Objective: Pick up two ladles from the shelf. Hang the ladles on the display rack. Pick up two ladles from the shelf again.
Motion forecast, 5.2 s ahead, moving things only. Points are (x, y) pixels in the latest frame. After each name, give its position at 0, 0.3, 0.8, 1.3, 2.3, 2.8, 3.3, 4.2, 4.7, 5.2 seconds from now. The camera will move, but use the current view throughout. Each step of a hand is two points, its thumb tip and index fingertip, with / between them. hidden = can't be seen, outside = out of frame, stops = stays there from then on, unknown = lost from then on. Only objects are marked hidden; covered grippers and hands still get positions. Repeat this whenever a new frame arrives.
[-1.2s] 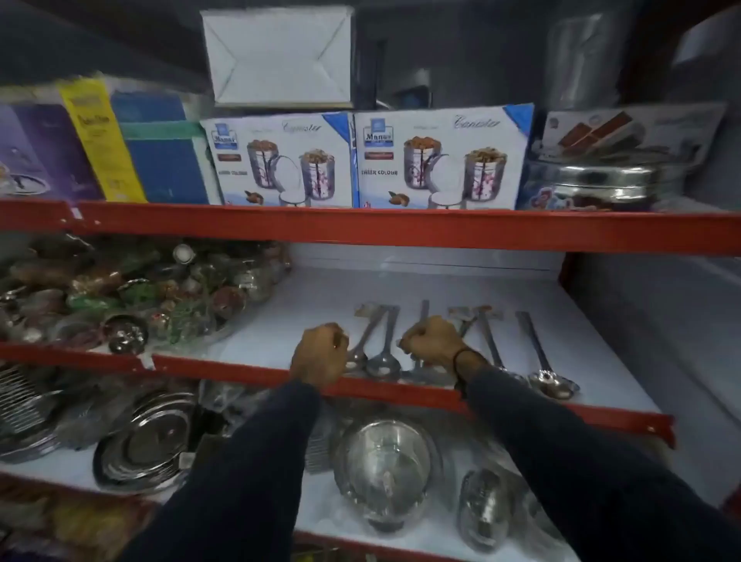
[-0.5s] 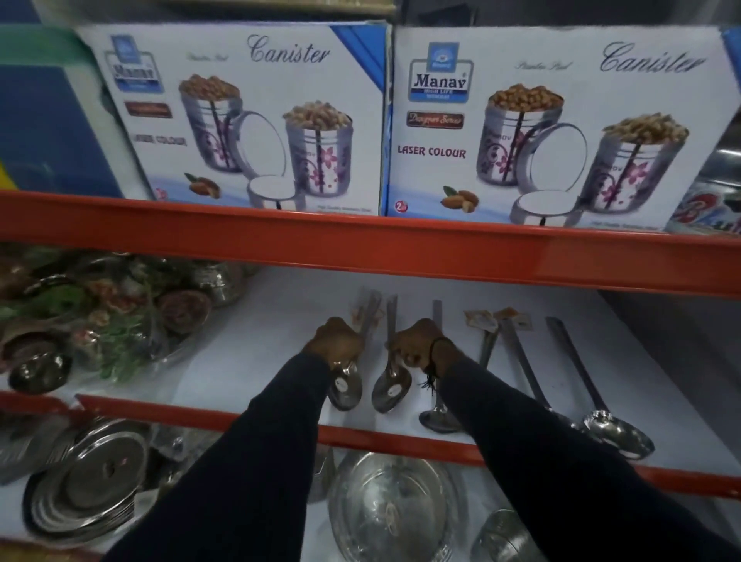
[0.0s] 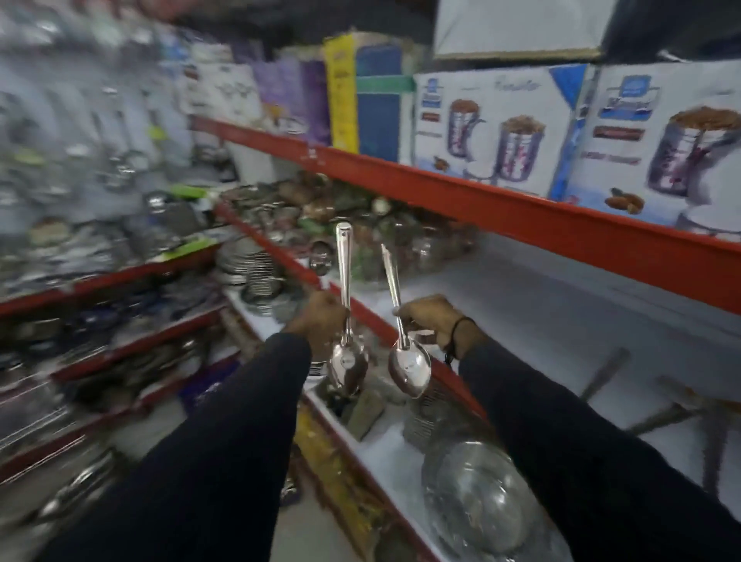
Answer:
steel oval serving spoon: (346, 319) (96, 370) hidden hidden hidden hidden hidden hidden hidden hidden
steel oval serving spoon: (401, 327) (206, 342) outside hidden hidden hidden hidden hidden hidden hidden
left hand: (340, 317)/(344, 321) (97, 372)/(105, 367) unknown
right hand: (392, 314)/(394, 315) (203, 345)/(207, 346) unknown

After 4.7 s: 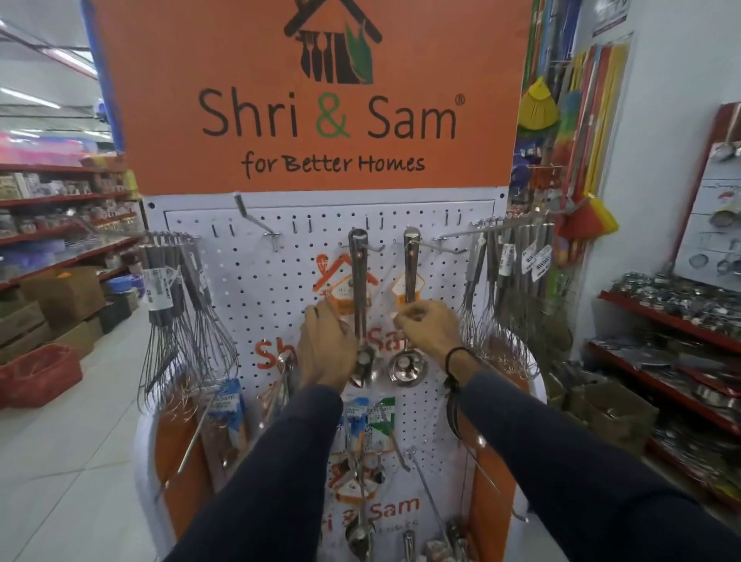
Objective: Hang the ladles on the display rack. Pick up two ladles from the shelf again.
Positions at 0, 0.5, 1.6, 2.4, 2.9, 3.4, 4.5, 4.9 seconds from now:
steel round ladle: hidden hidden hidden hidden hidden outside (467, 373) (441, 365)
steel round ladle: hidden hidden hidden hidden hidden outside (564, 358) (523, 359)
left hand: (345, 323)/(341, 314) outside/(733, 354) unknown
right hand: (396, 321)/(393, 319) outside unknown

